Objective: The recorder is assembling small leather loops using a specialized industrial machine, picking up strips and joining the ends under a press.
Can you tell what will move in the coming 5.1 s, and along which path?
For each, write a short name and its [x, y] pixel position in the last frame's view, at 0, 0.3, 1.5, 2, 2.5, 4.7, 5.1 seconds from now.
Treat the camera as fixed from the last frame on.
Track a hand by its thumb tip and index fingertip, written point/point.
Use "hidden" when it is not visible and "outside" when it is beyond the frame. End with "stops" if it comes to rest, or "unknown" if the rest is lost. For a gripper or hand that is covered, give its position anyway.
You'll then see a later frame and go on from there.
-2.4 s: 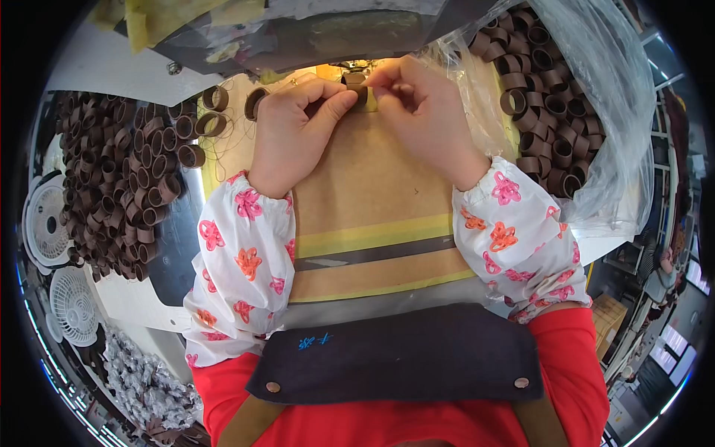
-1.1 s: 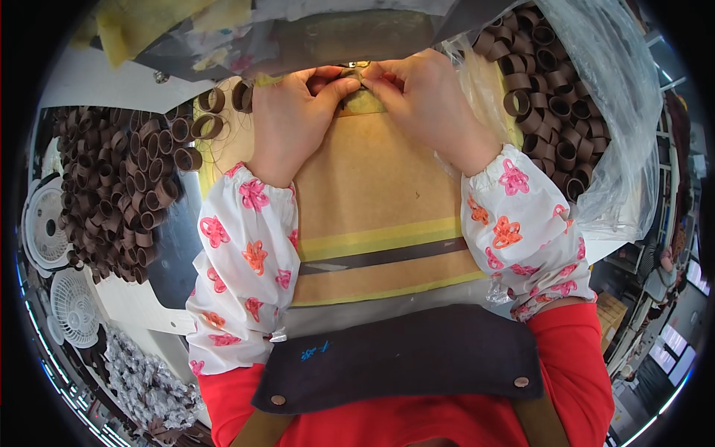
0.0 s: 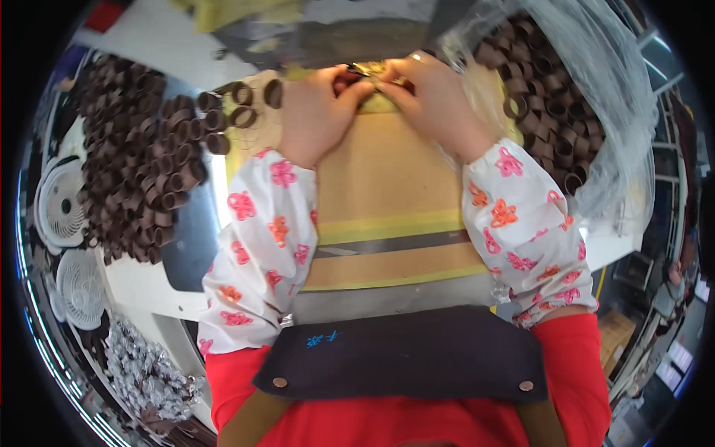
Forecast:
brown leather loop: [366, 80] [373, 127] [369, 83] [369, 85] [365, 85] [273, 87] [273, 87]
left hand: [371, 85]/[354, 77] [379, 136]/[362, 127] [360, 91]/[350, 82] [360, 90]/[344, 91] [363, 87]/[342, 87] [369, 105]/[358, 100] [361, 109]/[353, 101]
right hand: [389, 84]/[400, 84] [397, 127]/[401, 118] [390, 91]/[396, 90] [391, 85]/[397, 83] [384, 84]/[393, 85] [389, 131]/[390, 123] [378, 122]/[385, 105]

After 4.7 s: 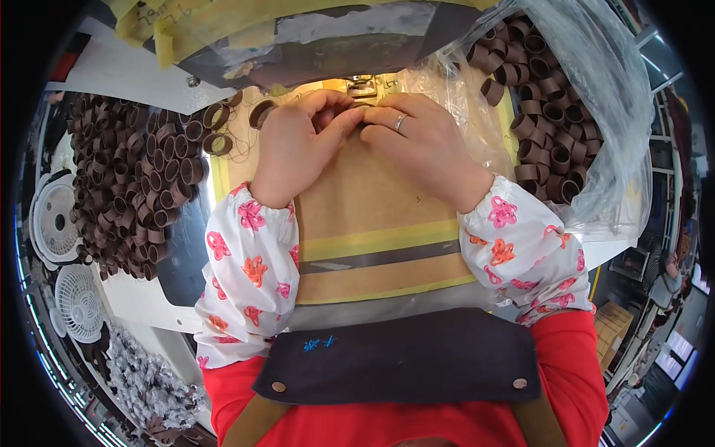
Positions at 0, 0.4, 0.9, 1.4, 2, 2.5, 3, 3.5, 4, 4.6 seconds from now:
brown leather loop: [360, 121] [363, 119] [359, 108] [358, 88] [364, 88] [354, 90] [356, 86] [358, 116] [358, 112] [356, 91]
left hand: [356, 114]/[345, 108] [348, 118]/[340, 110] [358, 113]/[342, 104] [355, 92]/[336, 86] [357, 92]/[336, 87] [349, 92]/[332, 89] [354, 99]/[332, 93] [354, 117]/[348, 115] [344, 119]/[342, 107] [350, 97]/[335, 90]
right hand: [379, 141]/[379, 134] [366, 133]/[373, 114] [380, 115]/[378, 105] [378, 94]/[383, 87] [383, 91]/[389, 89] [376, 93]/[381, 91] [371, 98]/[378, 92] [363, 120]/[361, 112] [372, 129]/[366, 117] [380, 92]/[385, 89]

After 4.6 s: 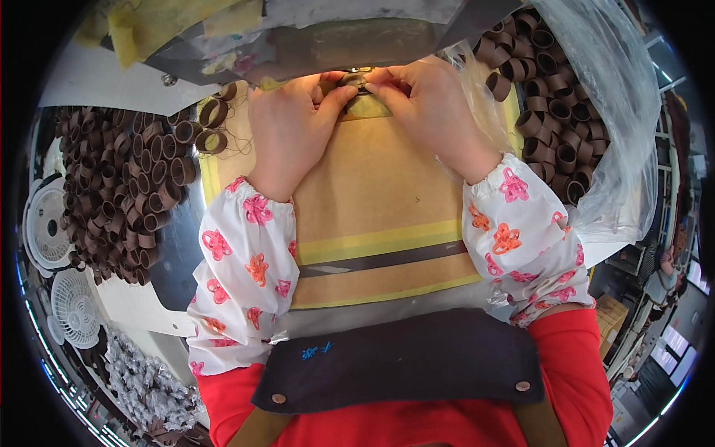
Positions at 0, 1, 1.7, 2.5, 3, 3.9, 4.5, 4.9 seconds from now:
brown leather loop: [354, 84] [354, 84] [225, 90] stops
brown leather loop: hidden hidden hidden [368, 93] [359, 91] [362, 83] [352, 83] [353, 77]
left hand: [348, 90]/[332, 82] [347, 88]/[330, 84] [307, 126]/[290, 134] [338, 91]/[327, 74] [356, 98]/[339, 85] [354, 85]/[336, 81] [344, 84]/[331, 80] [351, 88]/[329, 82]
right hand: [381, 85]/[386, 82] [372, 83]/[383, 83] [413, 87]/[432, 77] [379, 105]/[376, 86] [378, 100]/[385, 92] [382, 84]/[391, 85] [368, 84]/[378, 86] [372, 88]/[381, 84]

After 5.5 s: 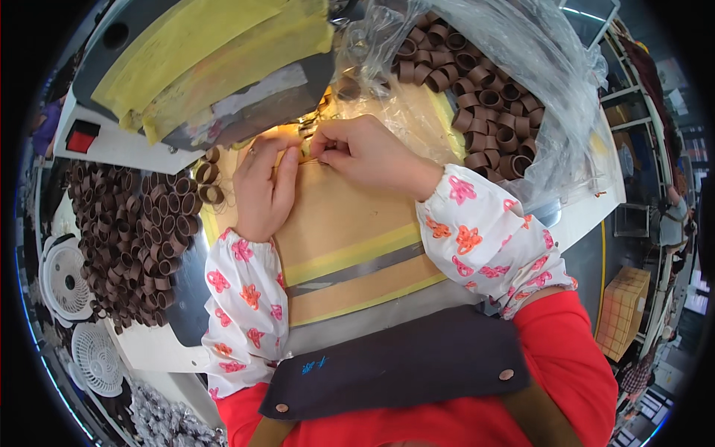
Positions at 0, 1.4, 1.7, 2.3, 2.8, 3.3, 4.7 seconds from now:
brown leather loop: [308, 154] [315, 128] [316, 129] [316, 127] [243, 186] stops
left hand: [300, 151]/[299, 149] [304, 136]/[292, 134] [305, 135]/[291, 134] [305, 136]/[289, 134] [239, 196]/[233, 210] [296, 157]/[284, 132] [313, 153]/[299, 144]
right hand: [322, 163]/[316, 155] [328, 126]/[332, 124] [327, 125]/[331, 125] [323, 126]/[326, 123] [347, 141]/[341, 132] [436, 70]/[434, 65] [332, 146]/[329, 139]

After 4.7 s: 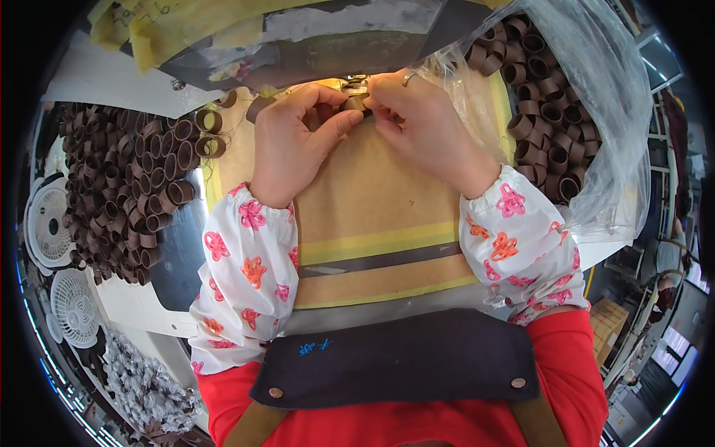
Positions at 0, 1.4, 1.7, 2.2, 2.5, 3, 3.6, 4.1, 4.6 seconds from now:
brown leather loop: [356, 106] [358, 88] [355, 90] [352, 139] [353, 123] [361, 119] [354, 91] stops
left hand: [354, 116]/[339, 102] [348, 93]/[330, 86] [345, 93]/[329, 86] [349, 148]/[329, 134] [353, 133]/[344, 132] [342, 119]/[340, 109] [343, 96]/[329, 87] [341, 93]/[320, 96] [342, 93]/[329, 86]
right hand: [378, 114]/[378, 105] [373, 90]/[380, 90] [371, 91]/[377, 93] [362, 141]/[374, 133] [357, 123]/[355, 114] [366, 134]/[359, 118] [375, 93]/[383, 87] [374, 91]/[382, 89] [365, 89]/[373, 84]

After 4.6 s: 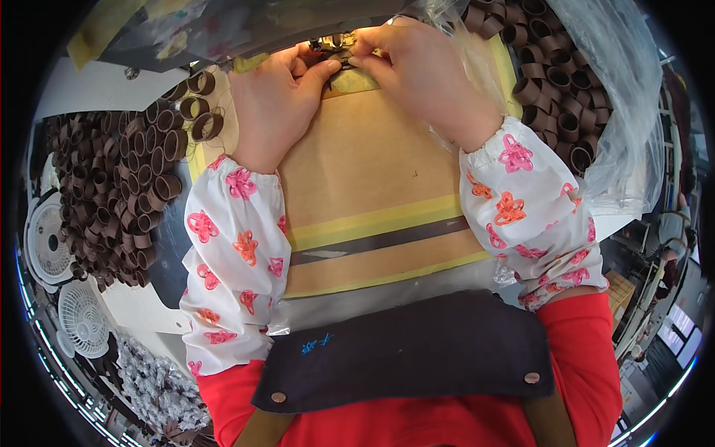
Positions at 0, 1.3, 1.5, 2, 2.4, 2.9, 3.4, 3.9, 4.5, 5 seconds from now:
brown leather loop: [341, 59] [249, 78] [232, 84] stops
brown leather loop: hidden hidden [469, 2] [354, 86] [348, 80] [346, 55] [350, 56] [343, 56] [347, 65] [344, 86]
left hand: [332, 64]/[317, 58] [295, 97]/[293, 67] [323, 70]/[312, 49] [348, 99]/[338, 71] [345, 88]/[328, 76] [349, 62]/[324, 57] [347, 59]/[325, 57] [338, 60]/[314, 63] [342, 80]/[316, 77] [335, 86]/[336, 80]
right hand: [356, 58]/[364, 52] outside [484, 0]/outside [369, 85]/[360, 72] [364, 90]/[371, 83] [367, 60]/[371, 57] [369, 58]/[375, 57] [363, 60]/[370, 58] [361, 73]/[368, 68] [358, 113]/[353, 105]

